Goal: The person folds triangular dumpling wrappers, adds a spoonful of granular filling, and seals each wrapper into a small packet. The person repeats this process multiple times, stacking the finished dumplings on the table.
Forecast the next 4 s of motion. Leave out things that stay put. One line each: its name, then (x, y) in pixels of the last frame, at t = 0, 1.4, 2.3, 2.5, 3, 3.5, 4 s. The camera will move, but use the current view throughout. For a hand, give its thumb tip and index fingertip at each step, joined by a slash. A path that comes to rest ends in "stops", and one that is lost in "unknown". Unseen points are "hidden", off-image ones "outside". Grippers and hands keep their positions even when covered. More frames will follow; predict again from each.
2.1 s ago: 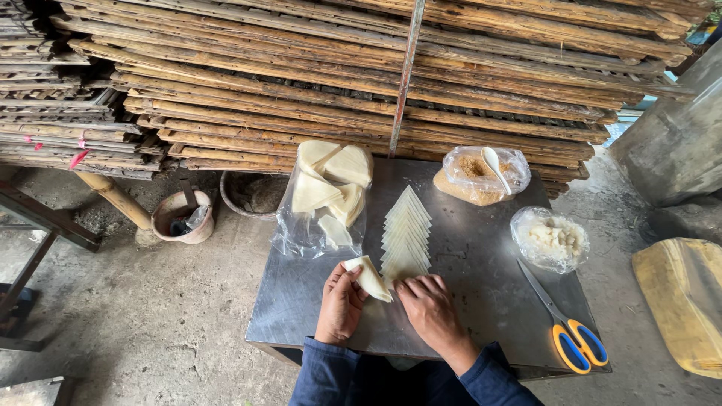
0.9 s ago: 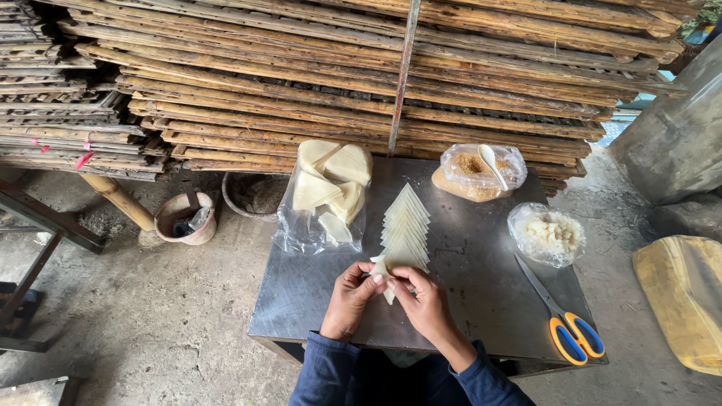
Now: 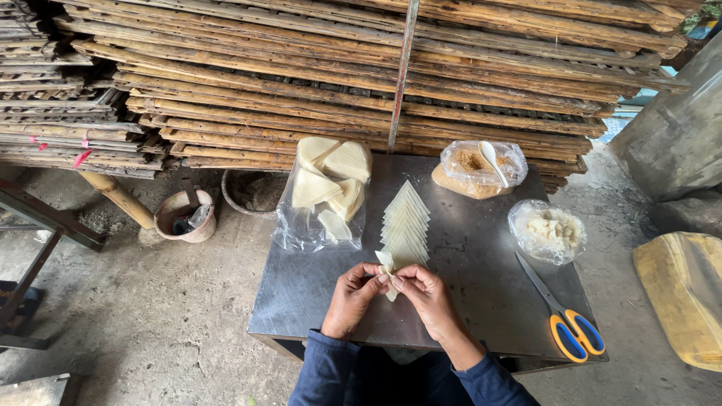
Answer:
pale triangular wrapper: (387, 272) (366, 280) (371, 276) (373, 275) (384, 284) (386, 286) (379, 289)
left hand: (384, 277)/(387, 273) (350, 270)/(350, 270) (362, 270)/(363, 268) (374, 280)/(374, 277) (376, 279)/(382, 276) (378, 279)/(384, 280) (363, 277)/(365, 280)
right hand: (397, 280)/(393, 281) (409, 280)/(404, 268) (394, 287)/(399, 271) (375, 291)/(381, 272) (394, 284)/(390, 278) (396, 285)/(394, 277) (419, 272)/(413, 270)

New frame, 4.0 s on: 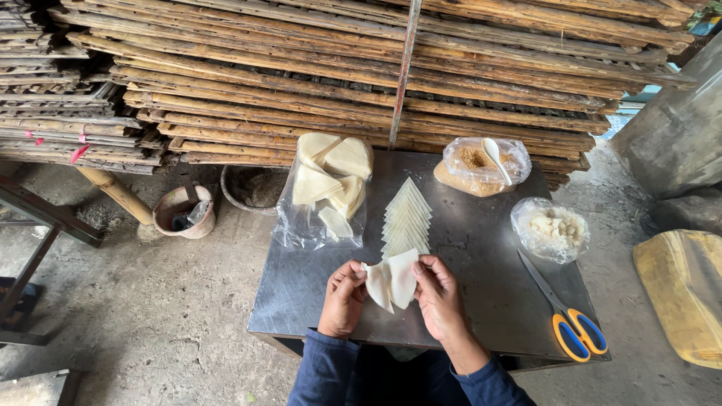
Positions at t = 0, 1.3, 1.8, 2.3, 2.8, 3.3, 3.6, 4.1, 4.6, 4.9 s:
pale triangular wrapper: (378, 284) (357, 277) (358, 277) (363, 275) (398, 291) (407, 291) (401, 287) (400, 291) (399, 291) (406, 288)
left hand: (362, 272)/(364, 275) (335, 265)/(343, 259) (336, 263)/(343, 259) (339, 263)/(348, 260) (385, 281)/(383, 281) (399, 293)/(391, 289) (392, 288)/(386, 281) (390, 289)/(386, 283) (385, 283)/(378, 274) (392, 267)/(380, 244)
right hand: (417, 267)/(412, 265) (402, 295)/(395, 277) (395, 303)/(390, 286) (393, 294)/(394, 274) (410, 291)/(404, 284) (419, 281)/(418, 277) (409, 276)/(415, 263) (410, 281)/(416, 272) (415, 279)/(419, 268) (521, 253)/(512, 233)

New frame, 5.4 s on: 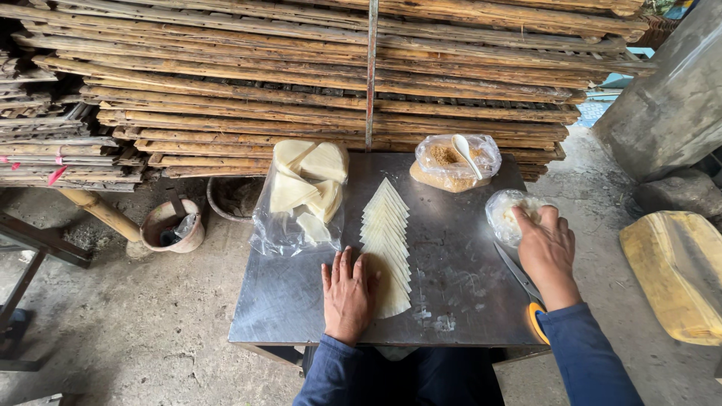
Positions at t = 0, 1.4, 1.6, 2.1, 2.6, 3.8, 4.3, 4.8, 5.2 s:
left hand: (376, 273)/(359, 253) (377, 272)/(361, 255) (376, 273)/(362, 254) (367, 271)/(360, 251) (370, 273)/(360, 251) (373, 276)/(363, 250) (375, 274)/(365, 250) (372, 242)/(369, 223) (371, 242)/(370, 221)
right hand: (529, 235)/(517, 209) (545, 236)/(531, 215) (545, 234)/(534, 221) (465, 256)/(452, 249) (399, 271)/(383, 260) (422, 255)/(380, 251) (419, 235)/(378, 232) (408, 233)/(385, 230) (407, 233)/(388, 216)

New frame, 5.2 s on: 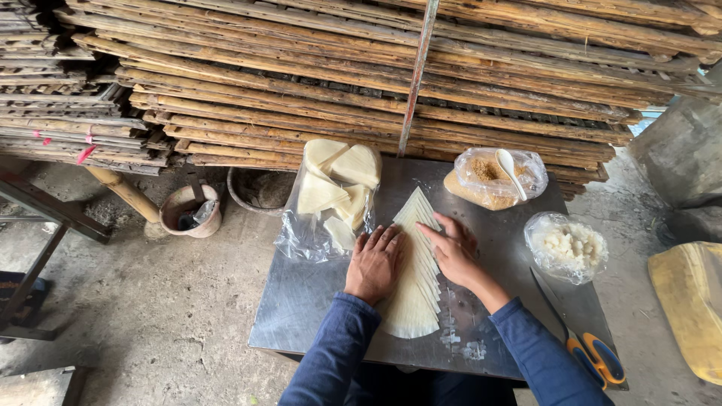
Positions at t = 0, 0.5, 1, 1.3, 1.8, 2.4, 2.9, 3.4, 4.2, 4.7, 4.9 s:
right hand: (436, 245)/(417, 225) (432, 249)/(421, 225) (423, 240)/(414, 222) (427, 225)/(421, 207) (417, 236)/(421, 210) (421, 235)/(412, 213) (418, 217)/(421, 194) (538, 256)/(520, 229) (580, 261)/(562, 242) (438, 243)/(419, 219) (439, 238)/(418, 217)

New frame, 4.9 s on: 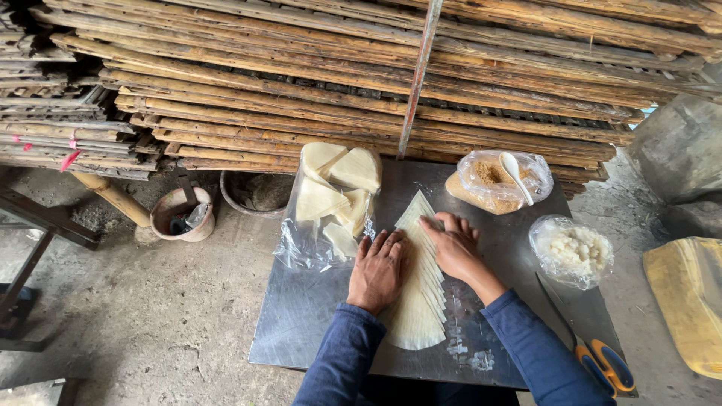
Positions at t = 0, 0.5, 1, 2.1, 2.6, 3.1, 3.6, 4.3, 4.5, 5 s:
right hand: (442, 242)/(420, 221) (448, 240)/(416, 227) (450, 222)/(423, 205) (447, 224)/(424, 209) (451, 218)/(432, 203) (456, 214)/(434, 194) (439, 223)/(422, 205) (443, 221)/(419, 204) (444, 216)/(422, 199) (441, 205)/(426, 188)

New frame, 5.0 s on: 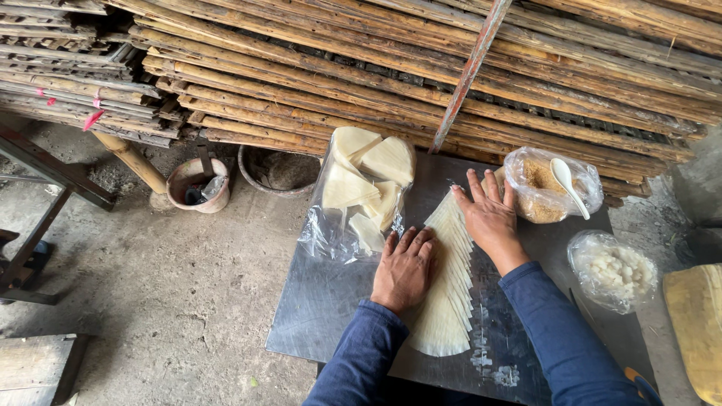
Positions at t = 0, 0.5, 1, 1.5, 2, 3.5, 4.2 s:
plastic bag of white paste: (613, 271) (613, 271) (613, 271) (613, 271) (613, 271) (599, 260) (612, 267)
left hand: (433, 258)/(432, 240) (432, 258)/(431, 240) (431, 255)/(427, 232) (544, 288)/(543, 271) (528, 255)/(554, 266) (556, 258)/(556, 255) (578, 279)/(578, 278)
right hand: (470, 207)/(456, 187) (469, 209)/(459, 188) (584, 280)/(569, 252) (671, 336)/(646, 299) (696, 321)/(618, 284) (687, 325)/(622, 286) (678, 316)/(617, 273)

